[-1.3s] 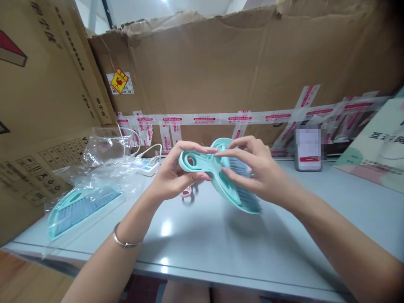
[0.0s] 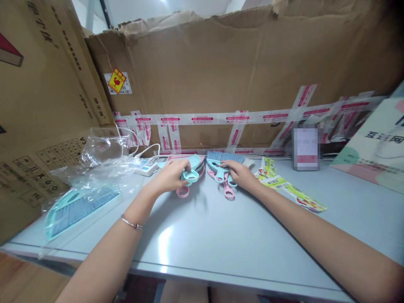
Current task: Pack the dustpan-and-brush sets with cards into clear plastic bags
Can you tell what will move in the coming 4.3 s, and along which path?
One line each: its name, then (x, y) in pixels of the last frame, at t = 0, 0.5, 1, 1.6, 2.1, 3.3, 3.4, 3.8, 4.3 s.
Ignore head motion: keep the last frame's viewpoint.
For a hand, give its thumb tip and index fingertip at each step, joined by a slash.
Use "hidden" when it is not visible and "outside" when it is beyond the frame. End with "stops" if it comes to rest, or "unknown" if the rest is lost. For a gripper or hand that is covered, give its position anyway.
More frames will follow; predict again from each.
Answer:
teal dustpan: (192, 163) (176, 154) (165, 171) (195, 221) (213, 195) (215, 201) (215, 201) (212, 200) (212, 198)
teal brush with blue bristles: (222, 163) (223, 162) (222, 163) (222, 163) (222, 163) (285, 134) (282, 152) (214, 200) (215, 200)
left hand: (186, 180)/(188, 174) (176, 154)/(170, 153) (130, 137)/(126, 142) (190, 158)/(199, 156) (205, 175)/(207, 170) (206, 174)/(206, 167) (206, 174)/(207, 167) (206, 168)/(213, 171) (208, 173)/(213, 172)
right hand: (231, 169)/(219, 167) (226, 171)/(217, 171) (232, 161)/(225, 153) (206, 193)/(211, 195) (221, 176)/(230, 181) (298, 125)/(297, 137) (270, 135)/(268, 142) (219, 177)/(218, 179) (219, 175)/(225, 178)

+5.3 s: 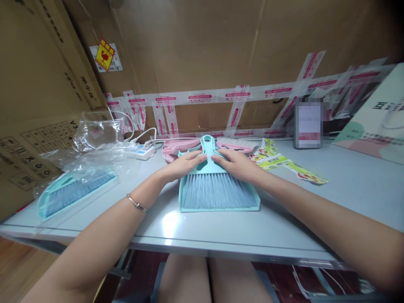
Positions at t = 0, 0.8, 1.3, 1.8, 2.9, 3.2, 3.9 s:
teal dustpan: (217, 181) (215, 180) (216, 180) (212, 172) (210, 152) (217, 154) (215, 147)
teal brush with blue bristles: (213, 176) (215, 174) (215, 175) (211, 168) (206, 146) (214, 146) (213, 139)
yellow-green label card: (270, 161) (272, 159) (272, 158) (231, 201) (223, 162) (221, 155) (220, 147)
left hand: (208, 156)/(214, 155) (207, 156)/(210, 153) (208, 157)/(211, 156) (205, 152)/(209, 151) (192, 139)/(193, 142) (218, 158)/(201, 144) (145, 122)/(143, 125)

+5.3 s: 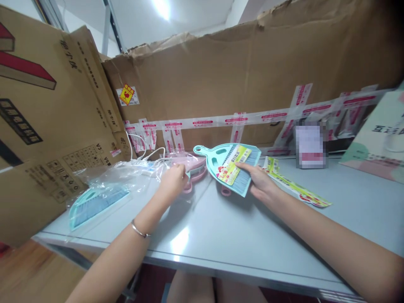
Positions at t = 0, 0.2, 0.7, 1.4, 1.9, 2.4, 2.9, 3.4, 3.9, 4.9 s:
teal dustpan: (230, 165) (225, 169) (212, 185) (217, 176) (217, 177) (222, 170) (213, 174) (212, 176) (210, 172) (205, 168)
teal brush with blue bristles: (226, 161) (221, 165) (207, 183) (214, 172) (214, 172) (219, 164) (210, 169) (210, 170) (209, 168) (204, 165)
yellow-green label card: (234, 164) (229, 170) (214, 186) (219, 177) (221, 177) (224, 172) (214, 176) (210, 176) (208, 174) (203, 170)
clear plastic bag: (180, 165) (186, 164) (186, 158) (194, 156) (196, 159) (205, 153) (205, 159) (207, 165) (209, 167) (204, 169)
left hand: (183, 176)/(184, 175) (174, 168)/(175, 169) (186, 170)/(188, 172) (196, 175)/(202, 174) (207, 179)/(206, 171) (204, 171)/(205, 173) (207, 185)/(205, 176) (198, 173)/(195, 172) (204, 184)/(200, 168) (193, 176)/(191, 182)
right hand: (233, 164)/(232, 157) (228, 169)/(227, 162) (215, 181)/(214, 174) (221, 176)/(221, 170) (221, 176)/(220, 170) (226, 172)/(228, 166) (228, 167)/(241, 158) (224, 172)/(223, 173) (223, 174)/(221, 176) (218, 182)/(218, 177)

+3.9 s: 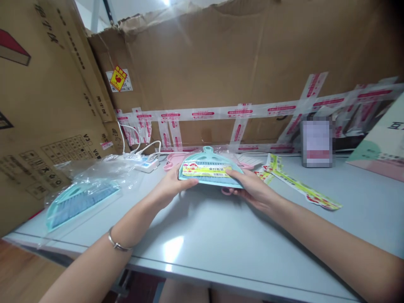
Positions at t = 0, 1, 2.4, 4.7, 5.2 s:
teal dustpan: (210, 168) (202, 164) (198, 169) (374, 202) (374, 202)
teal brush with blue bristles: (209, 163) (201, 161) (197, 166) (376, 202) (376, 202)
clear plastic bag: (210, 162) (202, 165) (199, 169) (372, 202) (372, 202)
pink dustpan: (177, 159) (177, 159) (177, 159) (185, 162) (185, 163)
left hand: (203, 181)/(199, 163) (190, 173)/(189, 179) (192, 175)/(189, 174) (187, 175)/(187, 175) (181, 172)/(179, 167)
right hand: (224, 171)/(222, 173) (219, 180)/(218, 174) (218, 176)/(218, 172) unknown

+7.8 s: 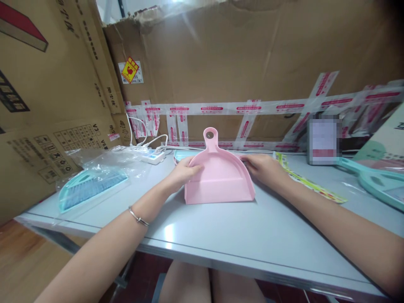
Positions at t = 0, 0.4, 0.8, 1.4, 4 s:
pink dustpan: (218, 175) (217, 174) (212, 172) (223, 178) (225, 183)
pink brush with white bristles: (246, 159) (326, 117) (227, 176) (228, 172) (224, 176)
left hand: (205, 168)/(207, 163) (203, 167)/(206, 162) (206, 154)/(210, 156) (218, 166)/(218, 158) (212, 164)/(213, 171)
right hand: (248, 162)/(239, 160) (339, 116)/(337, 119) (233, 161)/(232, 159) (222, 150)/(225, 150) (293, 168)/(304, 159)

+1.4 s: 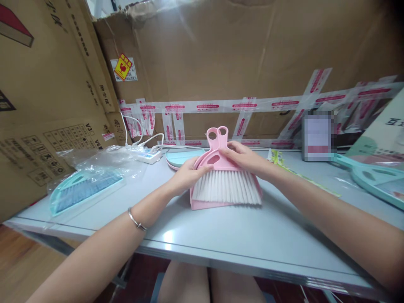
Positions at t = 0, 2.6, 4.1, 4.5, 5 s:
pink dustpan: (220, 177) (222, 181) (205, 152) (220, 159) (232, 155)
pink brush with white bristles: (225, 171) (221, 174) (203, 148) (216, 154) (228, 150)
yellow-green label card: hidden (312, 182) (215, 154) (224, 162) (235, 157)
left hand: (214, 165)/(215, 156) (209, 162)/(210, 170) (208, 158)/(201, 148) (210, 157)/(205, 153) (139, 171)/(131, 163)
right hand: (218, 148)/(221, 148) (289, 165)/(299, 156) unknown

